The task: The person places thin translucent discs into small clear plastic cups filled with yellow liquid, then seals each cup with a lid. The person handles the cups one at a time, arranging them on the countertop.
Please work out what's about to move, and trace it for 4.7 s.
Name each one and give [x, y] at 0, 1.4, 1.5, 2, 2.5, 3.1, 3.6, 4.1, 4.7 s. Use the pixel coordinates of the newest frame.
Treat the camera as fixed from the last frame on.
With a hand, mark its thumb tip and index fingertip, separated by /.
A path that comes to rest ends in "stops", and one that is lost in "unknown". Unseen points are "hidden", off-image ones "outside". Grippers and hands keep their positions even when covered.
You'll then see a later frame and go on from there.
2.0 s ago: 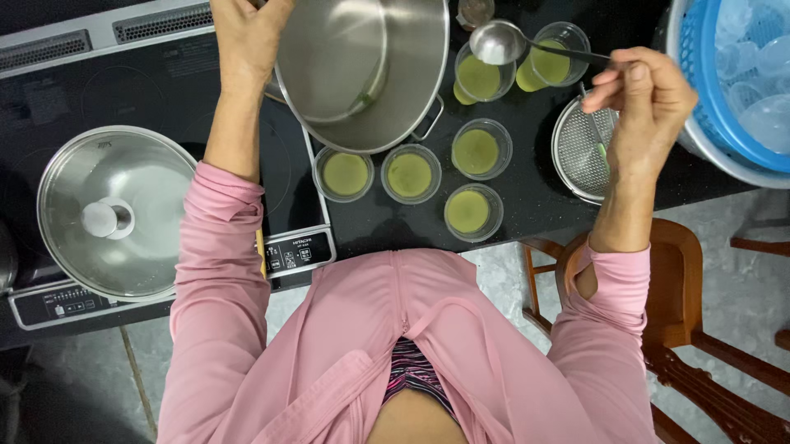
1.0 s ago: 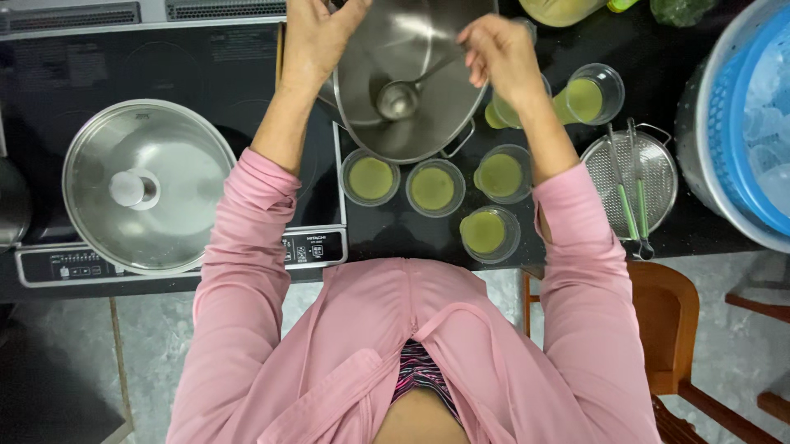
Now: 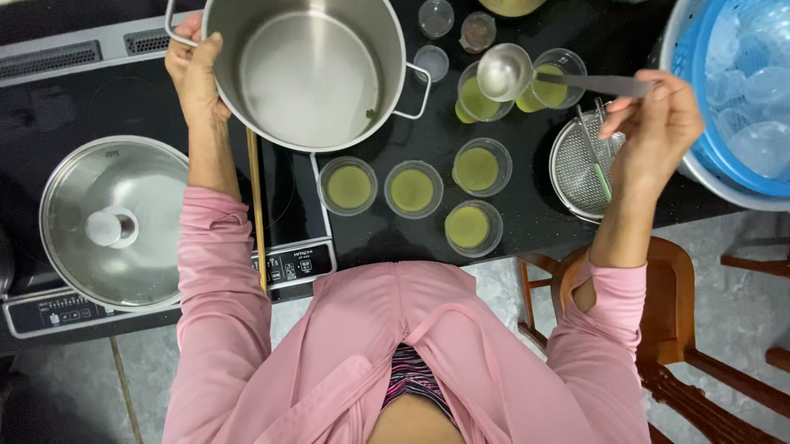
large steel pot: [306, 64] [319, 64] [324, 60] stops
steel ladle: [541, 76] [365, 84] [365, 85] [368, 79] [354, 69] stops
pair of long wooden chopsticks: [257, 203] [257, 203] [257, 203] [249, 162] [272, 190] stops
translucent round plastic lid: hidden hidden hidden hidden hidden hidden hidden [732, 132] [789, 81]
left hand: [216, 39]/[204, 19] [213, 66]/[212, 63] [239, 92]/[224, 78] [271, 197]/[261, 183] [342, 225]/[341, 222] [466, 260]/[494, 239] [533, 300]/[545, 280] [498, 225]/[504, 222] [510, 228]/[515, 224]
right hand: [659, 85]/[635, 83] [422, 68]/[416, 64] [425, 65]/[418, 64] [430, 65]/[426, 57] [559, 135]/[554, 130] [437, 279]/[434, 244] [616, 228]/[605, 237] [749, 136]/[783, 118] outside

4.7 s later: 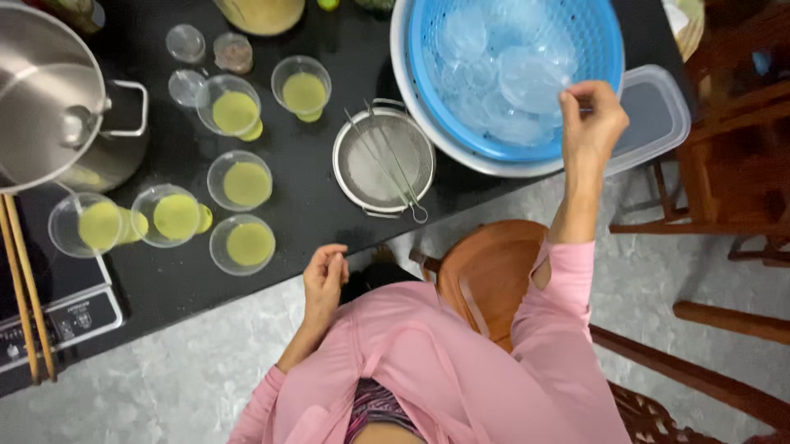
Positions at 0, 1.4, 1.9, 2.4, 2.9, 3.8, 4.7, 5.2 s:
clear cup of yellow liquid: [243, 244] [243, 244] [243, 244] [252, 263] [282, 259] [274, 262] [272, 266] [274, 270]
translucent round plastic lid: [533, 80] [249, 311] [188, 311] [188, 308] [229, 295] [229, 292] [234, 291] [243, 291]
left hand: [340, 258]/[346, 252] [245, 336]/[232, 330] [175, 343]/[153, 344] [178, 332]/[155, 328] [222, 316]/[207, 305] [204, 310]/[215, 308] [208, 286]/[213, 285] [220, 276]/[224, 272]
right hand: [570, 96]/[576, 95] [257, 299]/[253, 294] [214, 297]/[212, 289] [212, 302]/[197, 280] [240, 289]/[228, 269] [239, 280]/[232, 271] stops

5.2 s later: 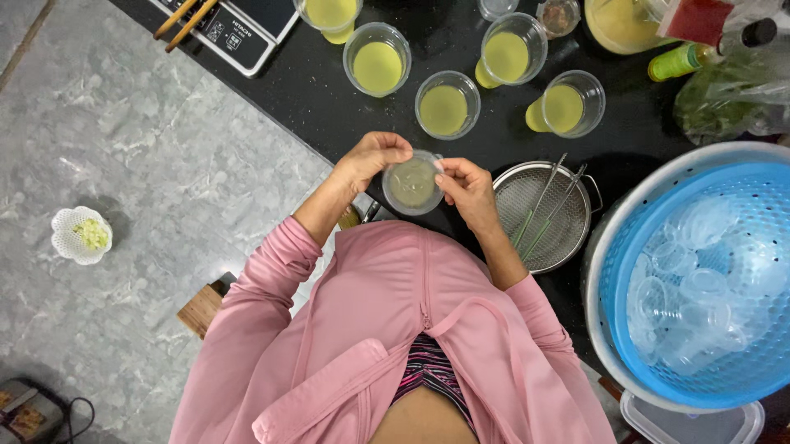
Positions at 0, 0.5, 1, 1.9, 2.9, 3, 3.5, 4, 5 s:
clear cup of yellow liquid: [412, 184] [412, 186] [419, 178] [441, 162] [584, 131] [591, 130] [622, 107] stops
clear cup of yellow liquid: [446, 106] [446, 106] [446, 106] [446, 106] [446, 106] [446, 106] [446, 106] [446, 106] [517, 67]
translucent round plastic lid: [413, 183] [413, 184] [420, 177] [442, 161] [586, 130] [593, 129] [624, 105] stops
left hand: [409, 154]/[410, 153] [421, 152]/[417, 156] [416, 143]/[416, 150] [413, 135]/[416, 141] [554, 137]/[550, 121] [559, 138]/[553, 120] [564, 158]/[560, 140] [568, 167]/[568, 153] [515, 81]/[502, 69]
right hand: [437, 177]/[435, 166] [437, 165]/[430, 164] [450, 171]/[444, 169] [463, 178]/[464, 159] [695, 126]/[689, 137] [744, 121]/[741, 135] outside [728, 197]/[739, 186] [642, 107]/[652, 86]

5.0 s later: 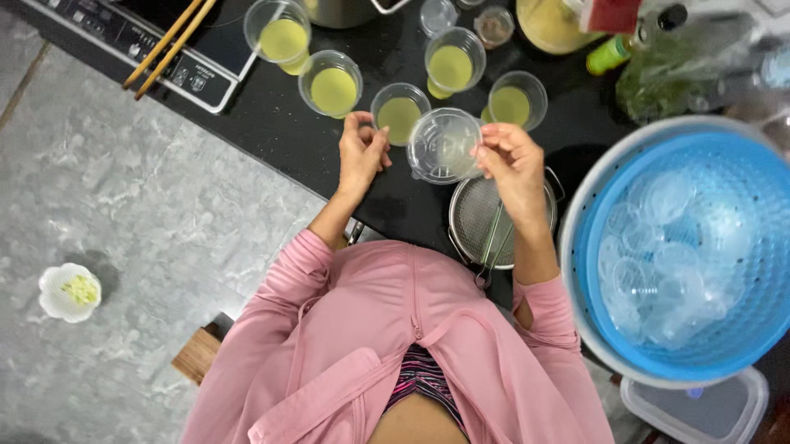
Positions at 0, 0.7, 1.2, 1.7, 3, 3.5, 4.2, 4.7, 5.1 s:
clear cup of yellow liquid: [400, 115] [404, 145] [404, 145] [404, 147] [402, 148] [401, 142] stops
translucent round plastic lid: [446, 146] [420, 127] [404, 147] [405, 145] [402, 147] [402, 140] stops
left hand: [383, 131]/[372, 121] [370, 139]/[369, 133] [377, 157]/[376, 153] [375, 149]/[373, 146] [376, 154]/[369, 140] [385, 167]/[384, 165] [394, 168]/[395, 172] [393, 168]/[393, 171] [384, 163]/[384, 167]
right hand: [479, 151]/[483, 132] [451, 146]/[454, 140] [441, 155]/[439, 143] [425, 160]/[433, 136] [421, 160]/[430, 135] [422, 158]/[428, 143] [415, 163]/[409, 171] [412, 167]/[398, 176] [413, 164]/[402, 176]

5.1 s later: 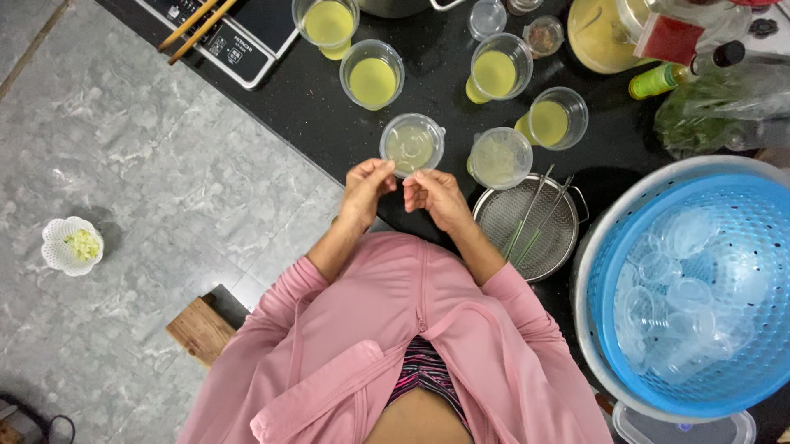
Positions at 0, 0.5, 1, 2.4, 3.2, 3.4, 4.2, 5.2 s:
clear cup of yellow liquid: [411, 146] [408, 145] [409, 147] [407, 143] [408, 149] [410, 149] [518, 147] [528, 189]
translucent round plastic lid: [411, 144] [410, 144] [409, 146] [407, 142] [409, 148] [412, 148] [532, 151] [533, 188]
left hand: [392, 168]/[391, 172] [393, 167]/[391, 170] [397, 170]/[394, 175] [390, 167]/[388, 173] [377, 147]/[375, 156] [376, 147]/[377, 156] [444, 146]/[445, 156] [461, 199]/[463, 204]
right hand: [422, 173]/[409, 184] [426, 167]/[416, 179] [432, 163]/[423, 178] [436, 158]/[428, 176] [441, 157]/[431, 177] [441, 154]/[432, 175] [600, 231]/[591, 230] [686, 226]/[700, 233]

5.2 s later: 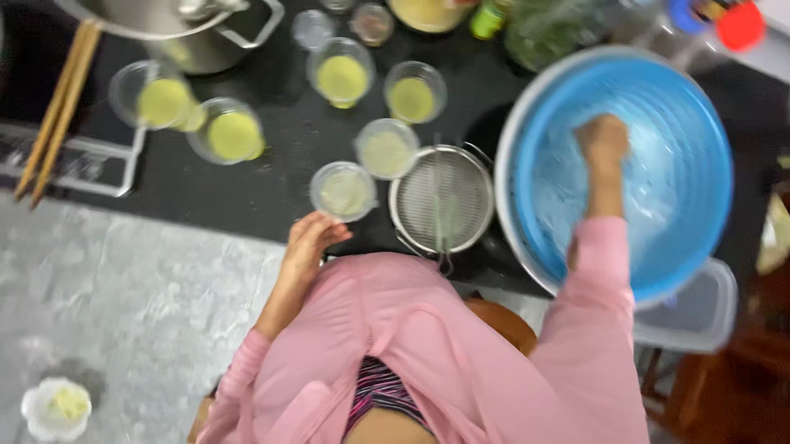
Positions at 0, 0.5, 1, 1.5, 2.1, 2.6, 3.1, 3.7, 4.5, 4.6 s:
clear cup of yellow liquid: [343, 192] [283, 217] stops
clear cup of yellow liquid: [227, 132] [227, 132] [216, 162] [242, 182] [220, 191] [308, 165] stops
translucent round plastic lid: [342, 191] [281, 216] stops
translucent round plastic lid: hidden [572, 55] [255, 127] [237, 177] [232, 184] [257, 180] [288, 170] [325, 157] [322, 153] [322, 151]
left hand: [329, 218]/[335, 220] [196, 186]/[194, 181] [180, 187]/[181, 173] [218, 198]/[217, 190] [227, 207]/[215, 195] [221, 216]/[225, 206] [155, 227]/[189, 192] [292, 181]/[288, 167] [308, 171]/[295, 164] [307, 172]/[295, 166]
right hand: [578, 129]/[594, 129] [602, 61]/[601, 68] [290, 126]/[289, 125] [260, 158]/[260, 158] [238, 162]/[243, 155] [268, 158]/[272, 151] [212, 217]/[214, 216] [346, 137]/[349, 131] [340, 168]/[360, 154] [340, 175]/[352, 170]

